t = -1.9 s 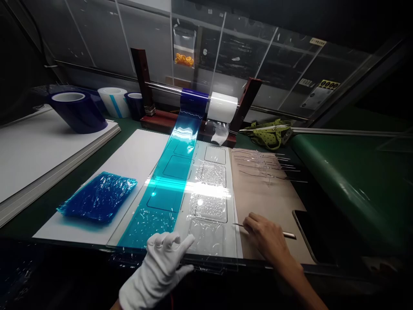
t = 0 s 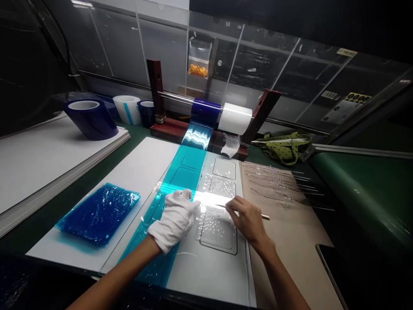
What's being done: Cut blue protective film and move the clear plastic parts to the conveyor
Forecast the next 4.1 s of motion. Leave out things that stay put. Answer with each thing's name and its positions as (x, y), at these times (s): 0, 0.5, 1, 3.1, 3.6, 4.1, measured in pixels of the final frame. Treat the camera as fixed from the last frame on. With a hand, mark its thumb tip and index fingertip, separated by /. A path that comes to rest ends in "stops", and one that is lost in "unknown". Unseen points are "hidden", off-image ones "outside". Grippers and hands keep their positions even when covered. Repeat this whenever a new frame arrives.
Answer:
metal craft knife: (244, 212) (238, 200) (281, 258) hidden (179, 230) (209, 244)
film-covered plastic panel: (217, 227) (217, 227) (220, 229) (184, 174) (183, 178) (183, 178)
left hand: (191, 198)/(194, 198) (185, 195)/(194, 198) (200, 225)/(199, 212) (176, 158)/(171, 145) (132, 247)/(132, 246) unknown
right hand: (229, 206)/(228, 210) (228, 198)/(227, 205) (260, 241)/(258, 246) unknown

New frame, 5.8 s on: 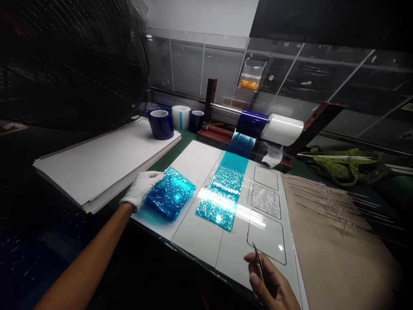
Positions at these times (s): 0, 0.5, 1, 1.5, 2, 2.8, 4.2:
metal craft knife: (261, 269) (254, 205) (239, 191) (265, 229) (260, 230) (269, 264) (300, 226)
film-covered plastic panel: (217, 209) (217, 209) (217, 209) (220, 209) (220, 207) (171, 191) (180, 193)
right hand: (251, 270)/(246, 261) (237, 196)/(234, 199) (229, 186)/(227, 192) (252, 218)/(249, 221) (244, 214)/(241, 222) (256, 235)/(251, 234) (299, 224)/(292, 225)

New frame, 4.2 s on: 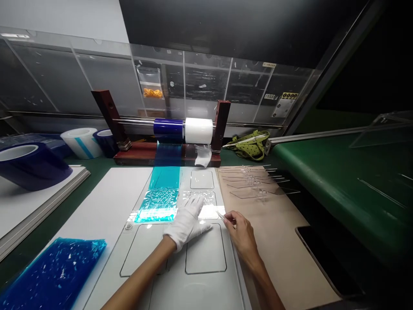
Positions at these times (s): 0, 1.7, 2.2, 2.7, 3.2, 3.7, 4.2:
metal craft knife: (228, 222) (267, 250) stops
clear film piece: (200, 202) (207, 297) stops
clear plastic panel: hidden outside (380, 186) hidden hidden hidden outside
right hand: (229, 220)/(225, 223) outside outside unknown

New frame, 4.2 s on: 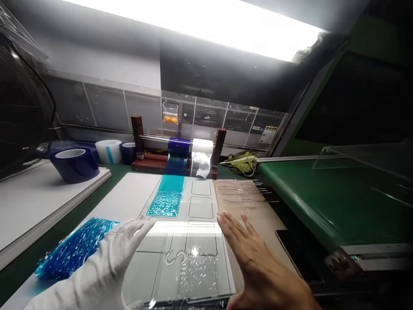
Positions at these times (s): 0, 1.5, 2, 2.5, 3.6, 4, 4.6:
metal craft knife: (247, 237) (247, 237) (247, 237) (244, 237) outside outside outside
clear plastic panel: (150, 263) outside (84, 309) outside outside outside outside
clear plastic panel: (210, 258) (201, 290) (153, 246) (154, 241) stops
clear plastic sprue: (176, 257) outside (132, 235) stops
left hand: (143, 283)/(152, 221) outside/(150, 260) (105, 306)/(72, 266) outside/(129, 265) (192, 307)/(201, 271) (195, 301)/(215, 271) outside/(211, 249)
right hand: (224, 306)/(218, 217) outside/(210, 239) (138, 268)/(163, 220) (230, 225)/(230, 226) outside outside outside

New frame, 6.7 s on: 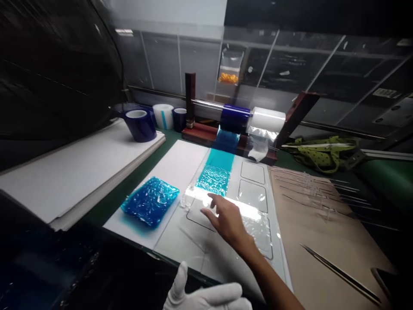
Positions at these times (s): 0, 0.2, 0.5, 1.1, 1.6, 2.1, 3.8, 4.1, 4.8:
clear plastic panel: (203, 211) (203, 213) (195, 234) (222, 299) outside (248, 296) hidden hidden hidden
clear plastic sprue: (186, 203) (184, 201) (180, 218) (251, 301) outside outside hidden hidden hidden
right hand: (204, 209)/(208, 196) (184, 198)/(186, 202) (186, 216)/(185, 227) outside/(280, 295) outside (290, 291)/(276, 294) unknown

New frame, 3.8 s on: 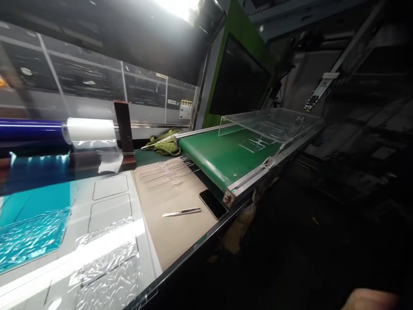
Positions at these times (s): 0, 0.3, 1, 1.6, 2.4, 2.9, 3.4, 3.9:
metal craft knife: (182, 213) (182, 213) (178, 218) outside outside (186, 223) stops
clear plastic panel: hidden hidden hidden outside outside outside outside (70, 284)

